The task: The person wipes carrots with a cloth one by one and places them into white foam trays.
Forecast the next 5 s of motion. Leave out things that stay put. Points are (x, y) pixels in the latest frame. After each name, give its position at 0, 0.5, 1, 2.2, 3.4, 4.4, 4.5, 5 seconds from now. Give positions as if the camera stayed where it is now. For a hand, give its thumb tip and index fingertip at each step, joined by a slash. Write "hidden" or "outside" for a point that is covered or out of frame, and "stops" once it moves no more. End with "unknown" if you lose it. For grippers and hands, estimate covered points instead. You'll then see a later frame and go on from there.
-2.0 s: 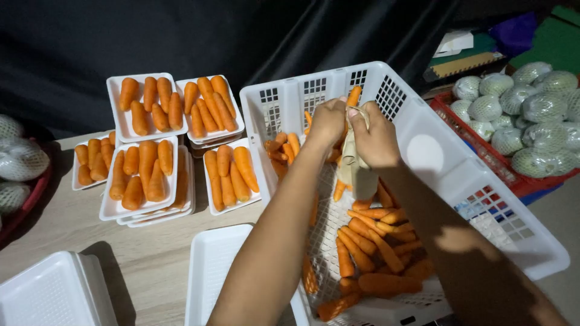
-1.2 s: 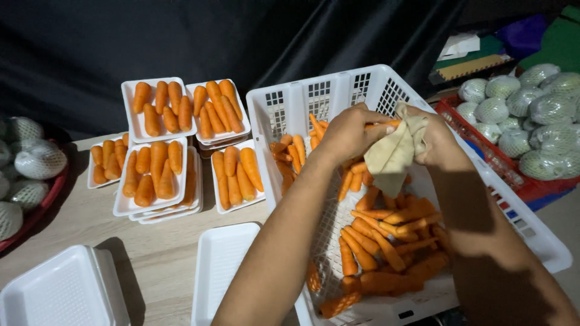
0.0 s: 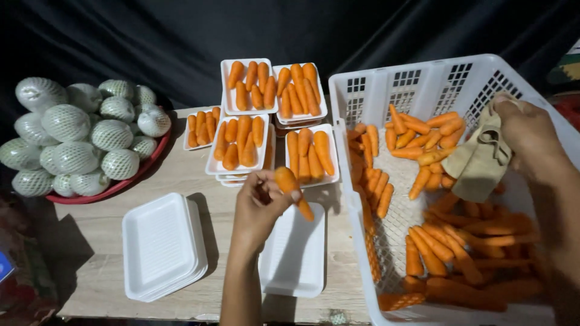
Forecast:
beige cloth: (480, 156) (482, 157) (480, 154) (479, 153) (450, 154) (439, 151) (447, 154) (472, 143)
long slender carrot: (295, 193) (306, 227) stops
short slim carrot: hidden hidden hidden hidden (454, 97) (442, 96) (453, 100) (462, 113)
left hand: (298, 193)/(281, 182) (314, 220)/(303, 216) (322, 204)/(309, 192) (439, 161)/(439, 144) (456, 105)/(462, 119) (431, 92)/(441, 101) (449, 92)/(455, 103) (453, 107)/(465, 118)
right hand: (496, 99)/(490, 109) (497, 100)/(494, 106) (494, 95)/(489, 106) (491, 96)/(500, 105) (449, 105)/(454, 104) (438, 107)/(442, 108) (450, 102)/(455, 103) (503, 88)/(505, 94)

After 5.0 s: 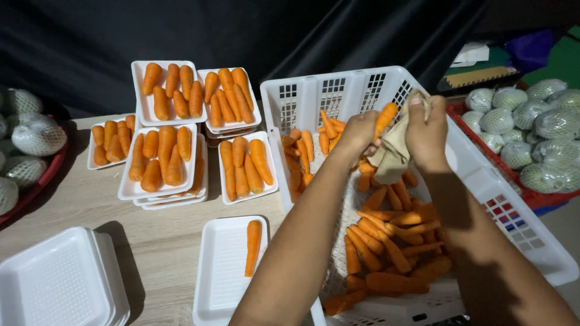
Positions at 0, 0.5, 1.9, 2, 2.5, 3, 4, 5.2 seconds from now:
beige cloth: (394, 149) (359, 163) (389, 157) (390, 157) (415, 155) (373, 157) (396, 159) (401, 142)
short slim carrot: (383, 121) (351, 105) (383, 117) (386, 118) (405, 127) (386, 111) (387, 115) (399, 101)
left hand: (376, 117)/(386, 125) (345, 101)/(355, 105) (384, 116)/(382, 127) (389, 115)/(386, 129) (411, 119)/(393, 136) (365, 91)/(366, 111) (394, 114)/(394, 98) (401, 97)/(399, 74)
right hand: (414, 101)/(416, 105) (348, 124)/(349, 121) (382, 113)/(392, 113) (387, 111)/(394, 112) (412, 105)/(412, 107) (400, 102)/(383, 95) (379, 133)/(389, 120) (427, 88)/(413, 109)

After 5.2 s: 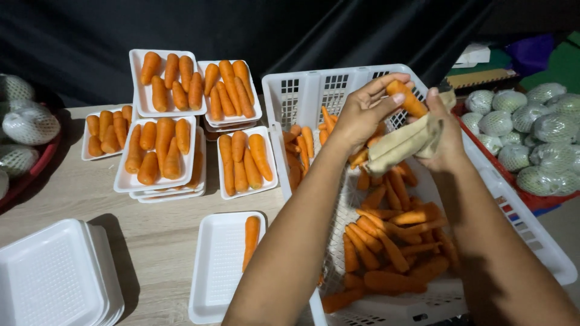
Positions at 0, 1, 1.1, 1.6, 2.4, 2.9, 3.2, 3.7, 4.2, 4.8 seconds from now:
beige cloth: (406, 141) (398, 159) (403, 158) (412, 154) (363, 185) (386, 186) (388, 190) (388, 194) (387, 194) (400, 177)
short slim carrot: (407, 100) hidden hidden (403, 119) (347, 86) (360, 100) (362, 90) (274, 174) (234, 236) (235, 239)
left hand: (409, 95)/(408, 72) (405, 117)/(401, 133) (408, 124)/(400, 135) (435, 120)/(427, 119) (357, 70)/(347, 75) (350, 72)/(357, 84) (350, 69)/(364, 75) (274, 156)/(277, 142) (233, 232)/(233, 223) (280, 182)/(269, 168)
right hand: (435, 87)/(420, 108) (409, 104)/(398, 118) (416, 110)/(407, 121) (417, 101)/(396, 121) (350, 126)/(350, 130) (344, 140)/(345, 137) (347, 146)/(346, 142) (349, 145)/(334, 126) (349, 147)/(337, 145) (374, 130)/(387, 129)

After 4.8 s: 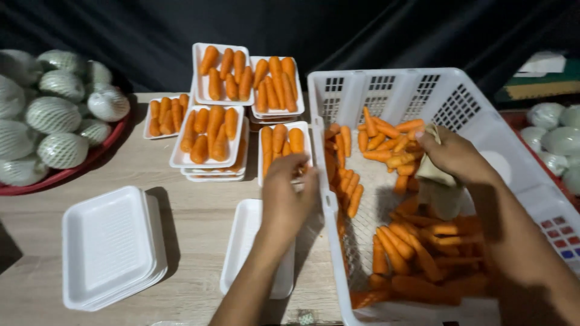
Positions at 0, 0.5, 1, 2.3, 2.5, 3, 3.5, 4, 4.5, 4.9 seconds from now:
beige cloth: (439, 181) (447, 146) (458, 139) (447, 156) (423, 158) (443, 163) (438, 166) (436, 166) (425, 156) (431, 157)
thick tapered carrot: hidden hidden hidden (445, 129) (428, 116) (451, 133) (433, 130) (430, 129) (410, 112) (432, 107)
left hand: (316, 171)/(306, 157) (434, 205)/(426, 204) (452, 217)/(440, 220) (441, 118)/(449, 124) (436, 105)/(440, 118) (452, 126)/(450, 141) (435, 138)/(433, 129) (429, 142)/(440, 122) (422, 107)/(413, 126) (447, 111)/(433, 106)
right hand: (416, 130)/(429, 132) (436, 138)/(466, 111) (448, 126)/(475, 103) (478, 101)/(463, 99) (439, 103)/(440, 86) (471, 107)/(458, 109) (446, 111)/(438, 115) (437, 106)/(439, 111) (411, 123)/(422, 109) (474, 103)/(452, 117)

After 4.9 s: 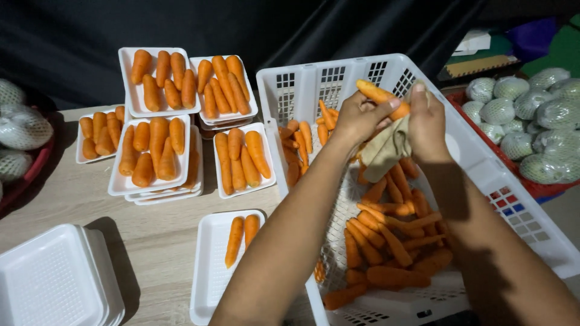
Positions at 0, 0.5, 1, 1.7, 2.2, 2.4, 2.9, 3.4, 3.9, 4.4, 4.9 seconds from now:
beige cloth: (388, 147) (390, 143) (385, 150) (397, 143) (372, 151) (387, 154) (385, 158) (384, 158) (405, 155) (392, 149) (405, 149)
thick tapered carrot: (382, 98) (378, 91) (387, 118) (387, 103) (376, 105) (389, 120) (387, 114) (380, 125) (403, 130) (392, 113) (410, 115)
left hand: (397, 101)/(384, 96) (386, 84)/(382, 83) (386, 98)/(391, 104) (375, 100)/(386, 107) (372, 90)/(378, 103) (390, 107)/(393, 120) (387, 109)/(382, 127) (378, 108)/(381, 122) (418, 134)/(411, 135) (393, 124)/(401, 104) (410, 126)/(420, 105)
right hand: (420, 90)/(402, 105) (417, 84)/(402, 81) (399, 94)/(389, 80) (425, 84)/(407, 85) (376, 103)/(383, 72) (399, 95)/(398, 80) (391, 102)/(387, 95) (388, 103)/(382, 97) (425, 98)/(413, 104) (410, 94)/(392, 101) (418, 95)/(407, 107)

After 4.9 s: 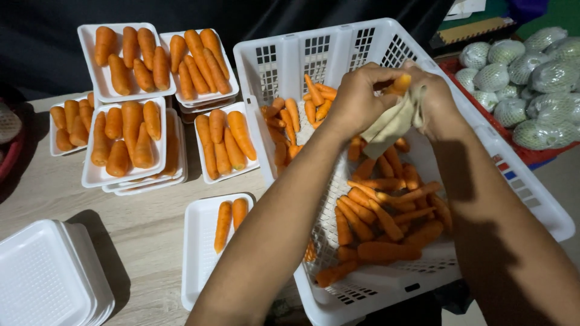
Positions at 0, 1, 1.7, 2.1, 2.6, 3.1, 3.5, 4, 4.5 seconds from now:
beige cloth: (394, 122) (384, 111) (391, 111) (387, 112) (365, 137) (371, 156) stops
thick tapered carrot: (398, 85) (379, 62) (390, 74) (393, 68) (352, 36) (353, 14) (236, 129) (208, 225) (214, 225)
left hand: (398, 97)/(409, 73) (386, 62)/(369, 51) (392, 91)/(385, 71) (387, 88)/(389, 77) (364, 45)/(358, 42) (364, 13)/(359, 27) (246, 145)/(250, 129) (204, 233)/(198, 223) (213, 231)/(206, 226)
right hand: (407, 63)/(395, 76) (421, 46)/(407, 55) (433, 43)/(406, 56) (440, 42)/(392, 58) (378, 62)/(346, 68) (346, 87)/(335, 107) (344, 97)/(319, 94) (344, 102)/(322, 96) (345, 99)/(325, 95)

